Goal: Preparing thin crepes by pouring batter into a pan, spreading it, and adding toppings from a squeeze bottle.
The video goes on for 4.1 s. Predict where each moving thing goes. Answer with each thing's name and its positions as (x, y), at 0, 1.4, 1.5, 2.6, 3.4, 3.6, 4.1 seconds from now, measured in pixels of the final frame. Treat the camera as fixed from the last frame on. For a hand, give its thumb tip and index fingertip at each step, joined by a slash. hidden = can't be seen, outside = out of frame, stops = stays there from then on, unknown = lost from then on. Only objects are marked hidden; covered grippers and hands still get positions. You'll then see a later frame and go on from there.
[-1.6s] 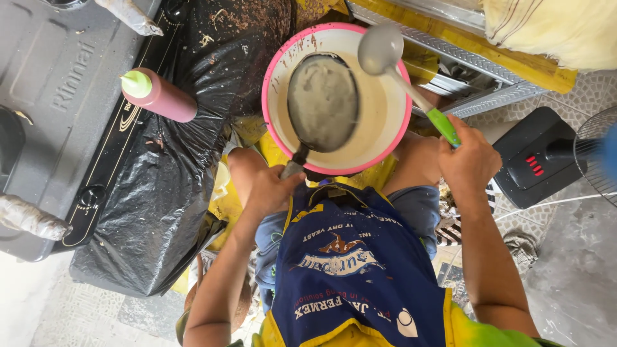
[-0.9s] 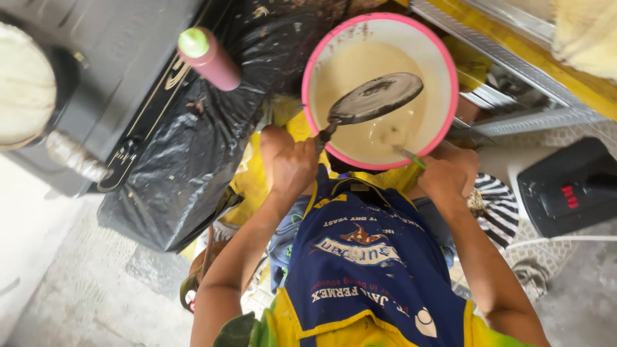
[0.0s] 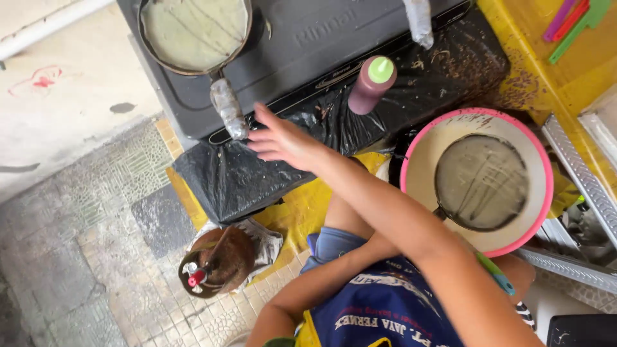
black crepe pan with wrapped handle: (481, 182) hidden hidden hidden (219, 111) stops
black crepe pan with wrapped handle: (194, 29) outside outside hidden (246, 113) (299, 121) (462, 201)
squeeze bottle with green cap: (371, 85) (371, 85) (371, 85) (371, 85) (359, 76) (412, 87) (509, 229)
left hand: (400, 186)/(395, 195) (276, 187)/(302, 201) (312, 183)/(324, 202) (397, 201)/(395, 201) (289, 217)/(281, 214) (306, 215)/(305, 219) (408, 244)/(397, 248)
right hand: (261, 110)/(251, 119) outside outside outside (338, 97)/(377, 62) (395, 94)/(434, 68) (493, 245)/(506, 203)

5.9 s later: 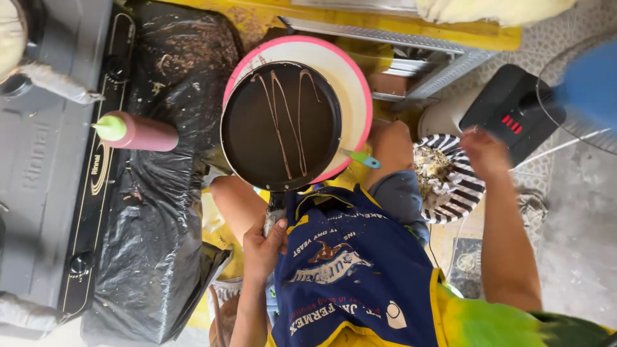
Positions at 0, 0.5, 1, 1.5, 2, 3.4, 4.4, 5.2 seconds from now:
black crepe pan with wrapped handle: (281, 126) (277, 124) (259, 137) (262, 128) (242, 123) (311, 118) (297, 113) (289, 127)
ladle with green handle: (351, 154) (351, 154) (356, 120) (338, 126) (313, 94) (361, 101) (333, 120) (363, 101)
left hand: (282, 221)/(282, 231) (285, 209)/(282, 225) (264, 206)/(256, 208) (261, 179)/(255, 199) (247, 177)/(263, 188) (309, 190)/(312, 197) (300, 185)/(305, 193) (290, 191)/(277, 195)
right hand: (471, 141)/(474, 138) (382, 138)/(388, 115) (381, 118)/(380, 119) (410, 134)/(394, 111) (384, 113)/(368, 98) (423, 144)/(414, 122) (392, 152)/(385, 134) (406, 142)/(405, 121)

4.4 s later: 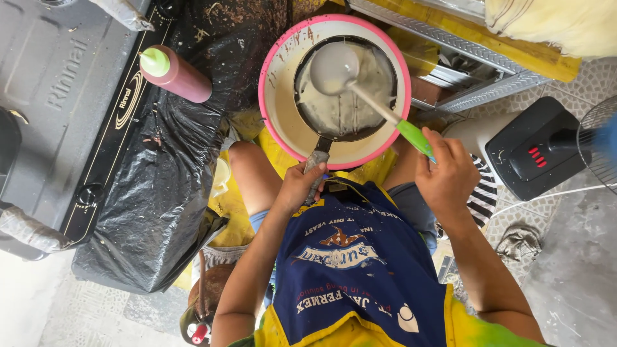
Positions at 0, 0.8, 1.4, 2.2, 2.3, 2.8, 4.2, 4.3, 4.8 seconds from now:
black crepe pan with wrapped handle: (345, 89) (328, 103) (339, 104) (318, 92) (311, 93) outside (93, 37) stops
black crepe pan with wrapped handle: (125, 13) (125, 13) (125, 13) (125, 13) outside outside outside outside (23, 157)
ladle with green handle: (376, 104) (407, 93) (365, 147) (377, 151) stops
left hand: (324, 163)/(326, 173) (311, 167)/(296, 170) (290, 166)/(282, 155) (308, 157)/(306, 170) (303, 146)/(303, 161) (81, 8)/(106, 25) (129, 53)/(110, 57) (234, 88)/(237, 95) (204, 194)/(203, 192)
right hand: (425, 149)/(425, 130) (438, 145)/(444, 123) (387, 167)/(383, 153) outside outside/(115, 9) outside outside outside (209, 107)/(209, 105)

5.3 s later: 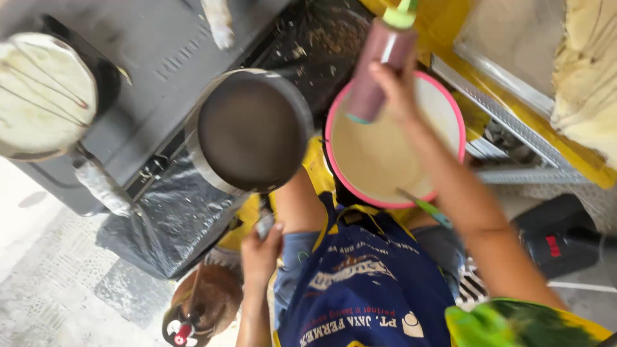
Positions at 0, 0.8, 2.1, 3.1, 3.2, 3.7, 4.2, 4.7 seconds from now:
black crepe pan with wrapped handle: (251, 132) (422, 163) (354, 139) (374, 116) (365, 110) (378, 101) (407, 156) (427, 146)
ladle with green handle: (416, 201) (416, 201) (424, 197) (450, 145) (458, 134) (464, 151) (456, 157) (481, 160)
squeeze bottle with green cap: (380, 66) (481, 202) (261, 89) stops
left hand: (280, 224)/(279, 245) (387, 224)/(374, 233) (334, 213)/(314, 219) (356, 163)/(350, 178) (350, 161)/(345, 176) (371, 185)/(372, 195) (385, 190)/(373, 201) (392, 209)/(380, 212)
right hand: (374, 66)/(399, 34) (464, 212)/(482, 193) (433, 205)/(449, 194) (495, 186)/(487, 165) (504, 175)/(496, 155) (518, 194)/(506, 173) (484, 203)/(491, 180) (514, 215)/(521, 193)

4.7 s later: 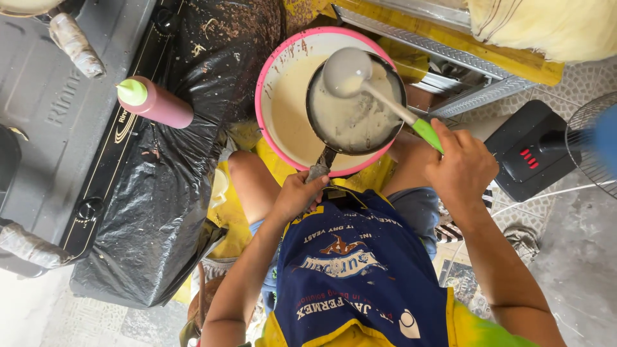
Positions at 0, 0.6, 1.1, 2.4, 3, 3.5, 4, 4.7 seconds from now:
black crepe pan with wrapped handle: (29, 246) (29, 246) (29, 246) outside (132, 30) outside outside (85, 103)
black crepe pan with wrapped handle: (355, 103) (348, 108) (338, 112) (55, 98) outside hidden hidden outside
ladle with green handle: (388, 102) (400, 85) (377, 148) hidden (383, 154) stops
left hand: (327, 177)/(323, 183) (317, 176)/(314, 184) (286, 171)/(275, 164) (153, 182)/(168, 186) (20, 219)/(49, 212) unknown
right hand: (439, 146)/(435, 122) (430, 130)/(439, 109) (400, 161)/(394, 153) outside (280, 100)/(243, 97) (505, 36)/(523, 19) (536, 7)/outside (250, 164)/(235, 189)

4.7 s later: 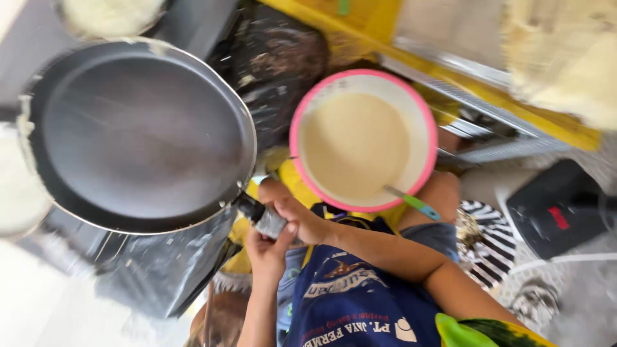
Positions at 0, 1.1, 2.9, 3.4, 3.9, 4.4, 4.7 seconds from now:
black crepe pan with wrapped handle: (140, 137) (352, 181) (317, 84) (521, 227) (544, 240) (530, 226) (531, 222)
squeeze bottle with green cap: hidden (398, 179) (207, 121) stops
green plastic spatula: (344, 7) hidden hidden (529, 241) (579, 282) (538, 228) (572, 266)
left hand: (291, 224)/(273, 212) (340, 245)/(334, 255) (316, 178)/(307, 194) (443, 258)/(430, 266) (470, 270)/(448, 274) (467, 268)/(433, 254) (460, 259)/(440, 260)
right hand: (277, 200)/(259, 223) (388, 199)/(402, 169) unknown

